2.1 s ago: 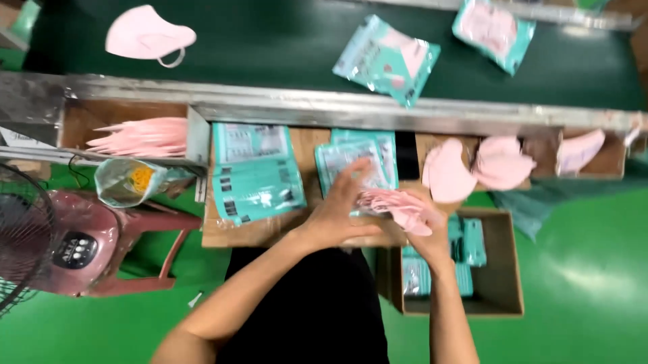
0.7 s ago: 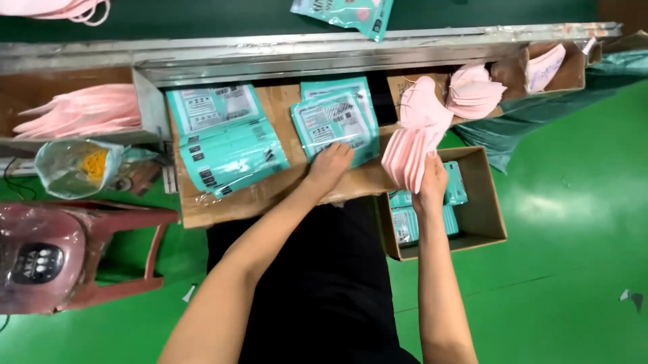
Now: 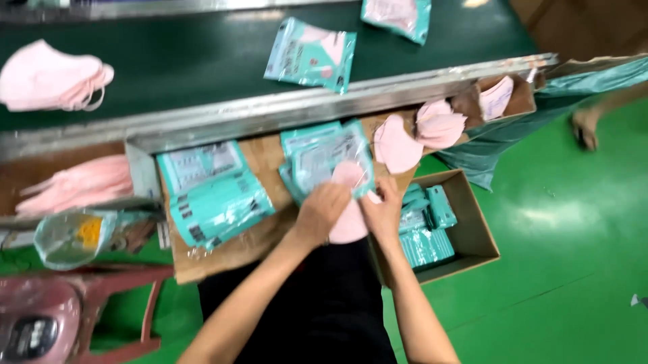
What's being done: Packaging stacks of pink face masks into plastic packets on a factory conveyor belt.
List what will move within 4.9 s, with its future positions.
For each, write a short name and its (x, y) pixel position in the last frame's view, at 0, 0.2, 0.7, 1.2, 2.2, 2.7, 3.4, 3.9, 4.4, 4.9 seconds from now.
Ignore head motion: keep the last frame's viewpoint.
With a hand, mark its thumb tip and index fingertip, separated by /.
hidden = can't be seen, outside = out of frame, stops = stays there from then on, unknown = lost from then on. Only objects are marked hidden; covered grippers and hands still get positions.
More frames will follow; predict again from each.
stack of pink face masks: (347, 205) (352, 199) (297, 183) (302, 174) (313, 193) (316, 217) (306, 248) (309, 238) (305, 25) (305, 25)
teal plastic mask packet: (332, 162) (349, 150) (267, 153) (288, 148) (316, 181) (316, 207) (294, 249) (308, 230) (307, 25) (307, 25)
stack of pink face masks: (79, 185) (79, 185) (79, 185) (79, 185) (79, 185) (79, 185) (79, 185) (79, 185) (79, 185) (58, 183)
left hand: (339, 199)/(341, 188) (326, 188)/(309, 170) (301, 194)/(291, 178) (297, 187)/(294, 174) (291, 157)/(291, 146) (300, 179)/(297, 170) (278, 245)/(270, 242) (236, 243)/(222, 223) (145, 288)/(121, 272) (89, 260)/(43, 254)
right hand: (359, 188)/(369, 184) (372, 185)/(378, 183) (335, 201)/(326, 191) (336, 186)/(330, 174) (362, 154)/(371, 135) (347, 168)/(348, 168) (305, 233)/(310, 229) (315, 219)/(310, 213) (167, 171)/(153, 149) (76, 173)/(41, 155)

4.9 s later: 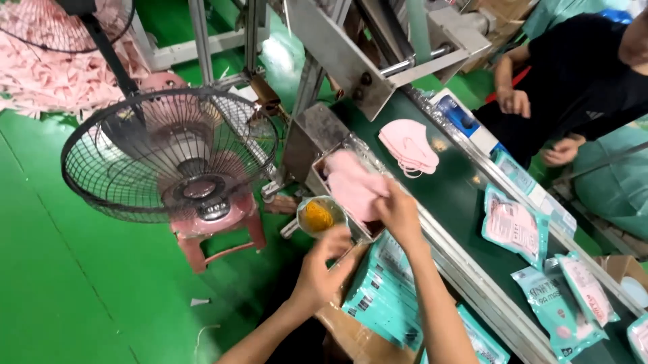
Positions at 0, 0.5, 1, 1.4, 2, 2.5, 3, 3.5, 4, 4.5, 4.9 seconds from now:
stack of pink face masks: (354, 184) (482, 212) (477, 228) (435, 226) (432, 269) (430, 273) (406, 273) (342, 300) (404, 278) outside outside
left hand: (353, 261)/(345, 230) (457, 225)/(461, 186) (460, 237)/(470, 192) (425, 236)/(442, 232) (409, 276)/(425, 277) (414, 282)/(429, 276) (385, 288)/(391, 281) (324, 315)/(334, 303) (393, 304)/(398, 287) outside outside
right hand: (381, 201)/(385, 179) (481, 242)/(543, 214) (470, 239)/(480, 225) (538, 280)/(549, 260) (495, 312)/(496, 298) (487, 313)/(492, 300) (474, 288)/(469, 282) (359, 218)/(357, 206) (465, 336)/(465, 312) outside outside

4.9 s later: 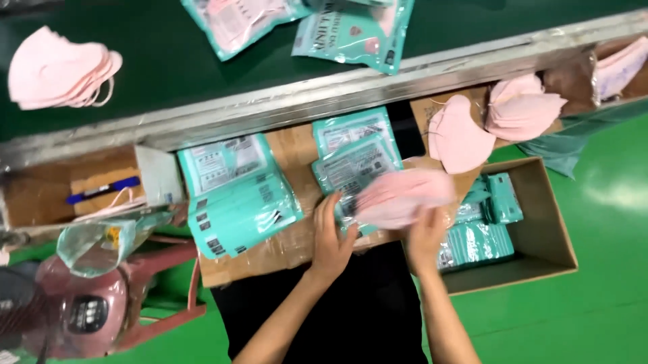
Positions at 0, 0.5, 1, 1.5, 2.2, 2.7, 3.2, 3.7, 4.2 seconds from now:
stack of pink face masks: (403, 197) (394, 227) (398, 219) (387, 214) (388, 207) (378, 194) (387, 176) (351, 181) (369, 281)
teal plastic mask packet: (359, 177) (356, 168) (392, 153) (350, 162) (342, 165) (336, 138) (359, 156) (352, 179) (360, 264)
left hand: (359, 222)/(339, 191) (374, 210)/(381, 198) (385, 206)/(389, 201) (367, 212)/(364, 196) (359, 208)/(354, 198) (350, 203)/(345, 184) (375, 223)/(369, 202) (363, 236)/(366, 221) (382, 252)/(385, 237)
right hand: (422, 205)/(426, 193) (415, 216)/(414, 202) (410, 207)/(422, 200) (398, 195)/(427, 176) (400, 200)/(451, 180) (381, 217)/(391, 200) (403, 218)/(398, 198) (381, 214)/(378, 197) (397, 270)/(395, 258)

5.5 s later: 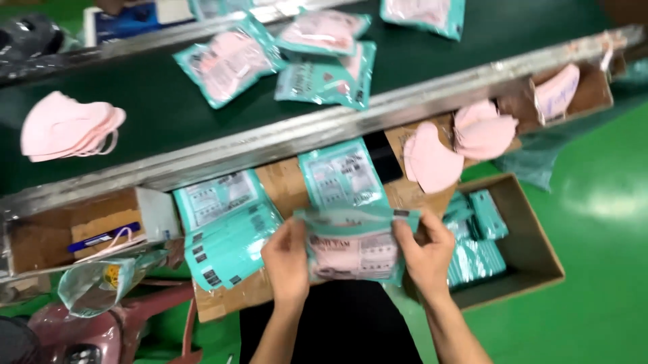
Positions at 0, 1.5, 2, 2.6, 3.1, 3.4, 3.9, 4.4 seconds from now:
stack of pink face masks: (350, 255) hidden (339, 274) (364, 276) (449, 53) stops
teal plastic mask packet: (352, 246) (361, 248) (338, 262) (369, 263) (432, 60) stops
left hand: (303, 224)/(306, 215) (322, 244)/(322, 248) (322, 262)/(321, 255) (312, 271)/(307, 261) (166, 245)/(173, 228) (149, 253)/(177, 235) (328, 230)/(298, 205) (326, 221)/(294, 200)
right hand: (396, 224)/(398, 213) (337, 255)/(337, 255) (337, 260)/(339, 247) (359, 257)/(361, 248) (305, 175)/(296, 152) (266, 214)/(261, 198) (364, 201)/(375, 186) (363, 196)/(373, 177)

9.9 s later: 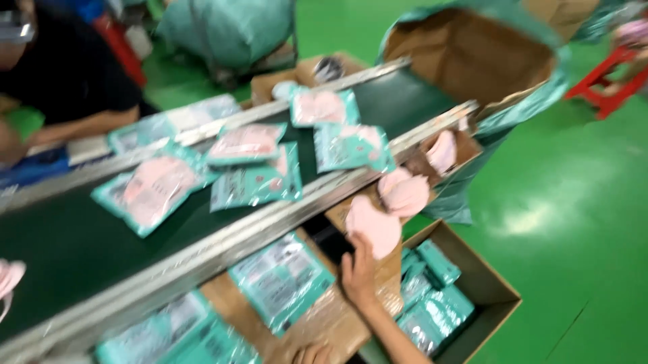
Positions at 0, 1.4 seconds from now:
left hand: (327, 355)/(329, 349) (303, 320)/(271, 300)
right hand: (347, 254)/(353, 236) (341, 258)/(337, 245)

